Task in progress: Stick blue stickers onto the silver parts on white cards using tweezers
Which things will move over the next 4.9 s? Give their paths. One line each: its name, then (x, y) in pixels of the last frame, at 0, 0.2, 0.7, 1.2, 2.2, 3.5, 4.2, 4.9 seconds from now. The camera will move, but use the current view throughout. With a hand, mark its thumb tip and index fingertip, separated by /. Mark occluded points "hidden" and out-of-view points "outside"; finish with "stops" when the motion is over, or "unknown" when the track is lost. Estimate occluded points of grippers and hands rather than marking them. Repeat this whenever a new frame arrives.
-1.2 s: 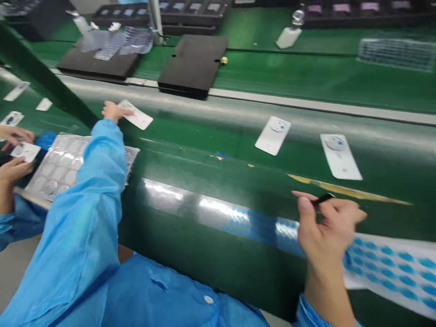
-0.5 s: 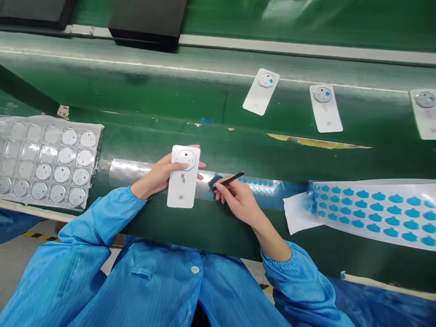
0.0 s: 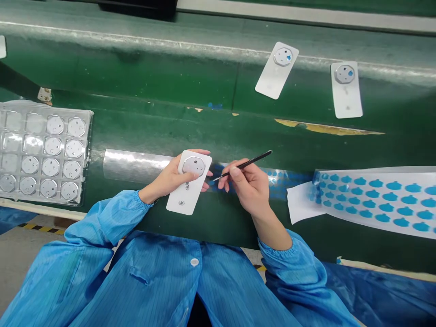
black tweezers: (243, 165) (240, 158) (241, 160) (241, 160) (225, 162) (260, 169) (248, 165) (245, 165)
white card with silver disc: (189, 183) (192, 187) (194, 186) (195, 185) (200, 182) (198, 184) (200, 186) (197, 188)
left hand: (205, 176)/(207, 154) (210, 182)/(212, 163) (212, 183)/(214, 165) (211, 183)/(215, 165) (208, 180)/(210, 151) (207, 179)/(208, 151) (209, 183)/(212, 161) (213, 186)/(213, 167)
right hand: (229, 167)/(224, 174) (223, 162)/(218, 168) (224, 163)/(220, 168) (226, 164)/(220, 168) (206, 173)/(209, 170) (250, 168)/(239, 161) (233, 164)/(228, 167) (230, 168)/(226, 170)

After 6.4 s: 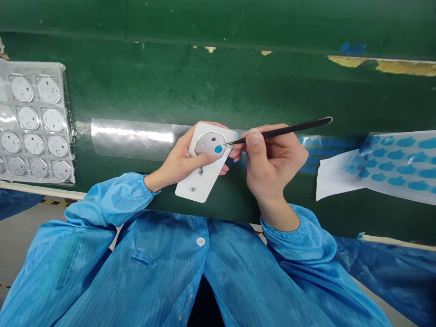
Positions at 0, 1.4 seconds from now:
black tweezers: (279, 132) (254, 132)
white card with silver disc: (206, 162) (216, 159)
left hand: (226, 157)/(222, 133) (226, 158)/(233, 119)
right hand: (252, 134)/(245, 137) (224, 144)/(228, 144)

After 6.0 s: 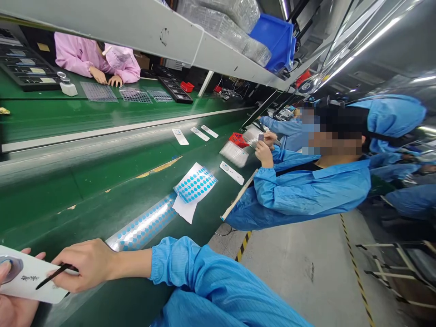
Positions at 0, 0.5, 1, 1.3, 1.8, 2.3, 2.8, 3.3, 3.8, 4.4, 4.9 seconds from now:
black tweezers: (56, 273) (56, 278) (61, 275) (66, 271) (74, 268) (74, 266) (122, 157) (132, 207) (129, 217) (123, 223) (125, 224)
white card with silver disc: (29, 275) (27, 277) (20, 275) (22, 274) (16, 290) (16, 292) (106, 163) (106, 179) stops
white card with silver disc: hidden hidden outside outside outside outside outside outside (66, 268) (103, 273) (106, 271)
small blue sticker: hidden hidden hidden (14, 259) (10, 268) (6, 270) (103, 153) (109, 170) stops
right hand: (44, 285)/(51, 270) (44, 289)/(52, 275) (48, 285)/(55, 272) (51, 281)/(60, 271) (64, 275)/(66, 279) (60, 277)/(67, 279) (119, 162)/(124, 167) (124, 207)/(126, 211) (118, 228)/(125, 228) (112, 231)/(118, 234) (114, 232)/(120, 233)

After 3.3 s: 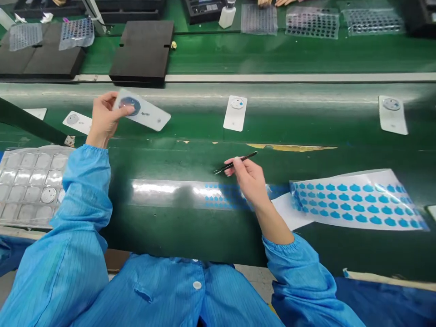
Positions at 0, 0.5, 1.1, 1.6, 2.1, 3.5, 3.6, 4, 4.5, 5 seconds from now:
black tweezers: (236, 163) (226, 170) (227, 172) (227, 174) (227, 174) (228, 174) (229, 174) (220, 174) (215, 178) (214, 178)
white card with silver disc: (142, 110) (174, 174) (190, 195) (192, 195) (193, 194) (194, 195) stops
left hand: (129, 106)/(123, 101) (178, 158)/(178, 141) (202, 188)/(203, 171) (204, 190)/(206, 174) (205, 190)/(208, 175) (206, 191)/(209, 178) (205, 189)/(208, 177) (202, 189)/(203, 171) (204, 192)/(205, 170) (203, 190)/(203, 179)
right hand: (232, 158)/(224, 163) (214, 173)/(215, 176) (216, 172)/(215, 178) (217, 174)/(215, 178) (217, 174)/(215, 178) (215, 176)/(214, 179) (215, 176)/(215, 178) (211, 180)/(208, 175) (201, 184)/(204, 185) (205, 184)/(203, 185)

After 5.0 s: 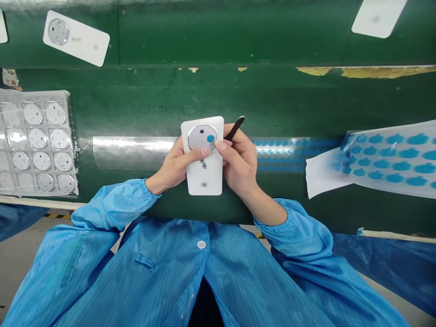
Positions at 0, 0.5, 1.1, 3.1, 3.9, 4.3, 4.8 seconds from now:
black tweezers: (233, 131) (224, 140) (235, 132) (249, 127) (260, 128) stops
white card with silver disc: (204, 156) (197, 158) (207, 160) (331, 38) stops
white card with silver disc: (76, 38) (76, 38) (76, 38) hidden (196, 166) stops
small blue sticker: (211, 139) hidden hidden outside outside hidden hidden
left hand: (214, 151)/(213, 134) (210, 142)/(204, 145) (213, 155)/(212, 141) unknown
right hand: (218, 143)/(213, 142) (209, 150)/(208, 151) (214, 143)/(217, 145) (231, 131)/(232, 137) (243, 128)/(237, 139) (239, 130)/(236, 140) (239, 130)/(236, 139)

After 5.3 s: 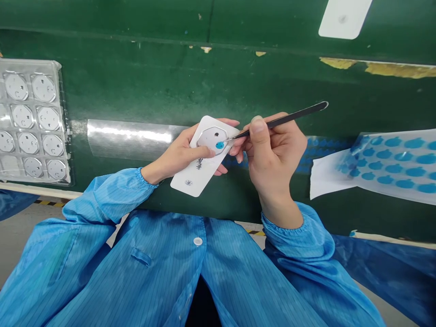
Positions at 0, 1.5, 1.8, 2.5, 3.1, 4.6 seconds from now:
black tweezers: (277, 122) (291, 125) (278, 127) (253, 131) (250, 130) (245, 132)
white card with silver disc: (204, 156) (205, 157) (208, 153) (215, 154) (215, 157) (209, 158)
small blue sticker: (220, 144) (220, 142) (219, 135) (222, 138) (225, 140) hidden
left hand: (222, 156)/(236, 125) (230, 147)/(234, 124) (227, 147)/(228, 109) (230, 156)/(235, 111) (230, 158)/(235, 115) (221, 153)/(229, 125)
right hand: (254, 118)/(248, 133) (268, 124)/(254, 132) unknown

